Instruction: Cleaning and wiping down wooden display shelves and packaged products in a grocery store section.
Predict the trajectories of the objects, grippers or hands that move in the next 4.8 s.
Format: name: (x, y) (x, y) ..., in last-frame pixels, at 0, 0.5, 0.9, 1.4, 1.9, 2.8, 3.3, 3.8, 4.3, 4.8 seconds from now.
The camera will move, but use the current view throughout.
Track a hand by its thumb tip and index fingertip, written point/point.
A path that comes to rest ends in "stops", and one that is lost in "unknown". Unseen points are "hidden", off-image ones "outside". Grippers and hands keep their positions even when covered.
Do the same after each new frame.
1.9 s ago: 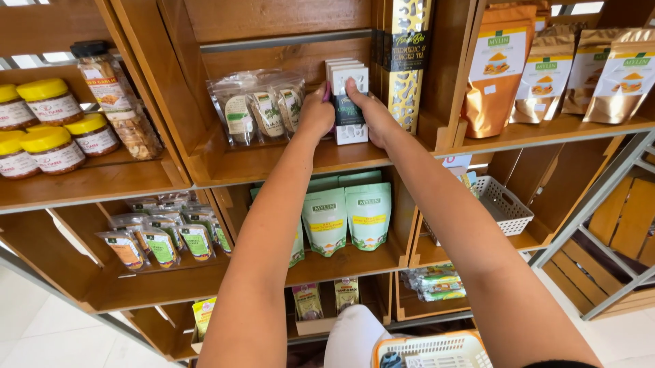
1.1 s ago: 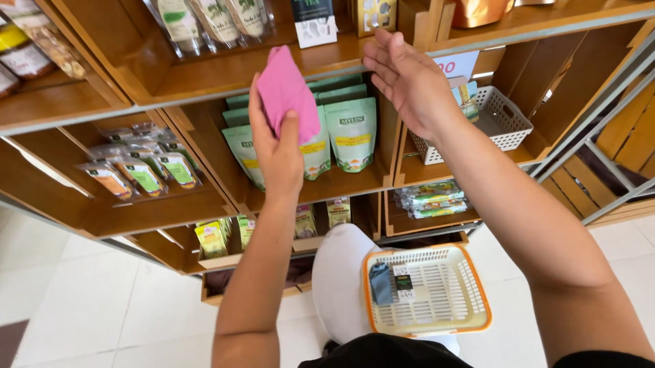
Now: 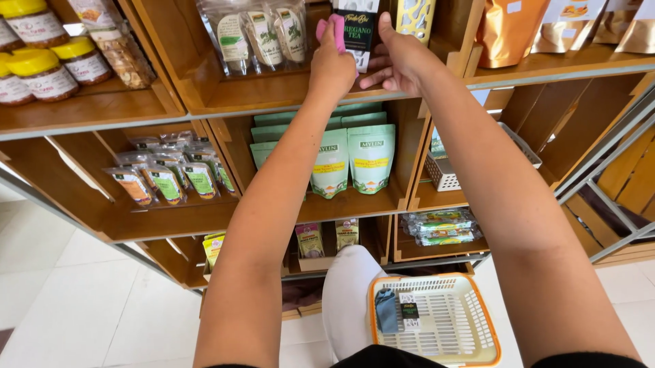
pink cleaning cloth: (334, 31) (337, 51) (335, 56) (338, 60) (332, 63) (417, 264) (458, 346) outside (424, 338) (422, 314)
left hand: (344, 55)/(336, 15) (334, 57)/(342, 32) (335, 46)/(340, 44) (341, 45)/(345, 49) (326, 66)/(323, 35) (415, 264)/(405, 243) (449, 343)/(448, 327) outside/(456, 357) (424, 338)/(420, 334) (421, 314)/(417, 308)
right hand: (386, 12)/(375, 51) (382, 3)/(358, 41) outside/(362, 45) outside/(364, 40) (416, 21)/(402, 52) (451, 255)/(422, 256) (468, 344)/(449, 337) outside (460, 333)/(451, 333) (439, 310)/(440, 308)

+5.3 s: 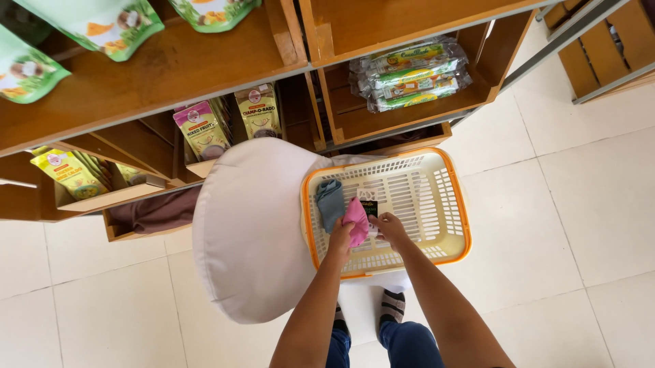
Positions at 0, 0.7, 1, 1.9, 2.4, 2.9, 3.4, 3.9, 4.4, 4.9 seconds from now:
pink cleaning cloth: (356, 221) (330, 295) (264, 353) hidden hidden outside outside outside hidden hidden
white and black oregano tea box: (368, 208) (383, 250) (345, 243) (290, 293) (228, 306) (218, 264) (223, 242) (219, 170) (215, 178) (206, 191)
left hand: (353, 221)/(351, 213) (326, 308)/(323, 269) outside/(248, 335) unknown
right hand: (371, 214)/(376, 221) (401, 296)/(382, 272) (351, 326)/(334, 294) outside outside outside outside/(140, 357) (103, 291)/(148, 198) (100, 294)/(127, 183) (149, 300)/(141, 209)

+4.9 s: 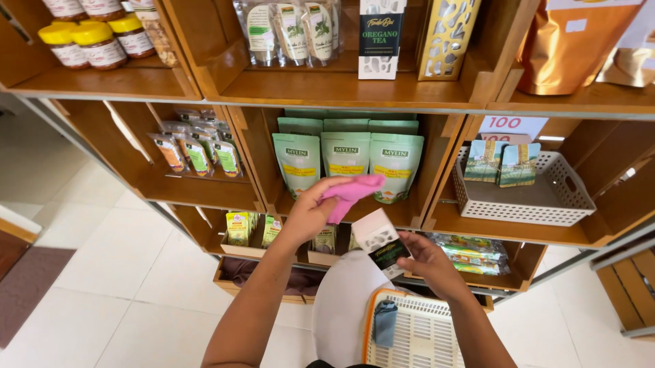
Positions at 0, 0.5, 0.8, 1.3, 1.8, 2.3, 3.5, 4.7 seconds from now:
pink cleaning cloth: (351, 193) (352, 208) (324, 82) (343, 39) (351, 48) (347, 48) (279, 55) (282, 126)
white and black oregano tea box: (383, 245) (409, 180) (418, 53) (380, 28) (388, 31) (385, 32) (372, 43) (372, 43)
bunch of clear herb tea pouches: (305, 31) (305, 31) (305, 31) (305, 31) (305, 31) (305, 31) (298, 12) (324, 105)
left hand: (341, 203)/(354, 183) (348, 209)/(363, 186) (307, 95)/(315, 60) (334, 62)/(347, 26) (340, 66)/(352, 34) (336, 66)/(348, 32) (256, 9)/outside (255, 80)/(266, 85)
right hand: (400, 260)/(399, 236) (407, 205)/(411, 189) (408, 94)/(420, 70) (382, 53)/(404, 28) (382, 60)/(408, 27) (384, 67)/(425, 17) (312, 9)/(336, 2) (353, 96)/(359, 88)

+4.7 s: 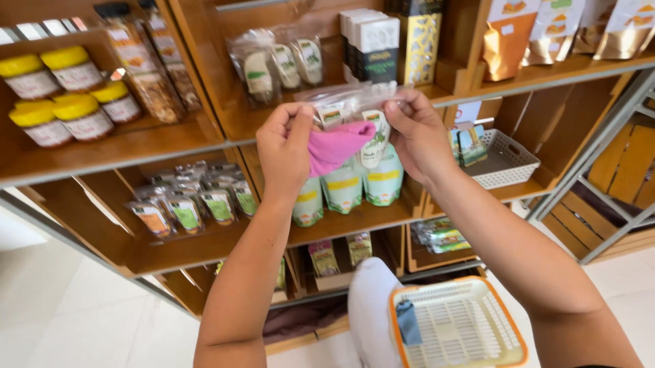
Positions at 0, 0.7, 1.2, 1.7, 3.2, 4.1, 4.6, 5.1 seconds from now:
pink cleaning cloth: (336, 145) (493, 301) (466, 325) (450, 317) (502, 349) (395, 359) (353, 349) (367, 276)
bunch of clear herb tea pouches: (355, 123) (520, 292) (502, 326) (475, 326) hidden hidden hidden outside
left hand: (306, 109)/(313, 113) (477, 277)/(479, 280) (450, 312)/(455, 311) (438, 305)/(443, 305) (480, 332)/(483, 324) (386, 353)/(389, 329) (338, 344)/(345, 308) (366, 263)/(359, 234)
right hand: (393, 106)/(396, 98) (530, 271)/(529, 272) (511, 319)/(506, 319) (483, 330)/(481, 328) (512, 334)/(492, 337) (408, 332)/(388, 329) (363, 318)/(346, 309) (384, 250)/(390, 233)

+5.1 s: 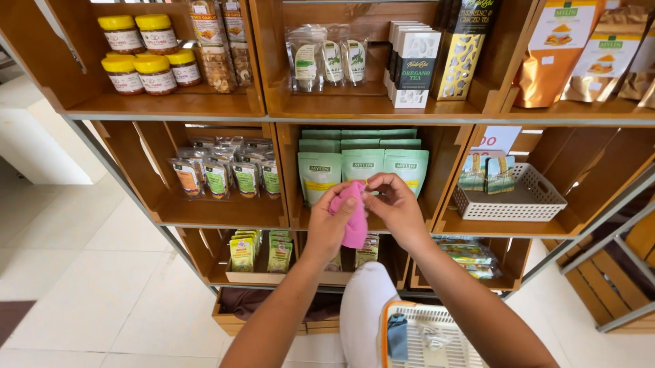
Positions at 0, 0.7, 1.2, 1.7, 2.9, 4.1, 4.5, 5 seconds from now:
pink cleaning cloth: (352, 213) (297, 113) (294, 104) (297, 107) (331, 120) (326, 165) (392, 261) outside
clear pouch with round label: (305, 62) (305, 62) (309, 57) (308, 55) (332, 65) (334, 132) (417, 239) (520, 345)
left hand: (352, 200)/(354, 186) (290, 83)/(293, 75) (291, 80)/(296, 72) (293, 84)/(298, 76) (339, 97)/(333, 84) (341, 167)/(337, 148) (407, 258)/(410, 244) (514, 364)/(503, 350)
right hand: (367, 200)/(373, 190) (349, 91)/(348, 74) (318, 82)/(336, 59) (309, 73)/(322, 67) (343, 84)/(350, 73) (356, 153)/(368, 126) (426, 260)/(441, 239) (515, 358)/(526, 340)

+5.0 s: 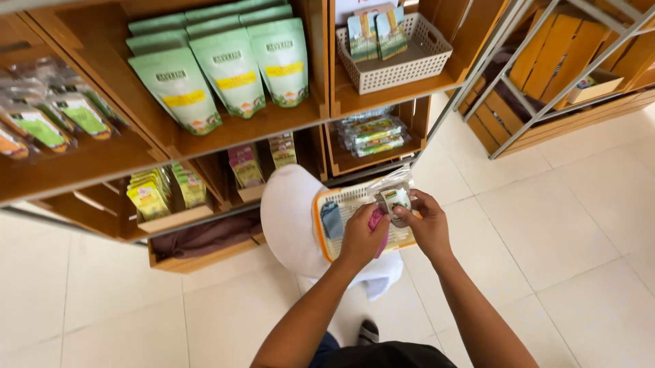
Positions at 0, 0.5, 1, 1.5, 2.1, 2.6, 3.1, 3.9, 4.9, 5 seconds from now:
pink cleaning cloth: (378, 225) (367, 226) (356, 219) (353, 215) (357, 225) (363, 215) (342, 211) (175, 256) (110, 113) (85, 92)
clear pouch with round label: (395, 199) (386, 218) (371, 220) (366, 221) (366, 217) (360, 218) (360, 218) (360, 218) (360, 218) hidden
left hand: (390, 217)/(384, 208) (378, 226)/(371, 218) (363, 216)/(358, 213) (357, 212)/(357, 212) (361, 215)/(357, 212) (366, 198)/(359, 194) (341, 188)/(329, 177) (119, 238)/(162, 214) (74, 60)/(76, 42) (47, 34)/(48, 10)
right hand: (397, 211)/(407, 193) (386, 218)/(394, 208) (376, 217)/(380, 214) (373, 217)/(374, 218) (376, 217)/(376, 216) (374, 199)/(370, 197) (355, 184)/(350, 181) (237, 213)/(232, 204) (188, 39)/(173, 21) (176, 13)/outside

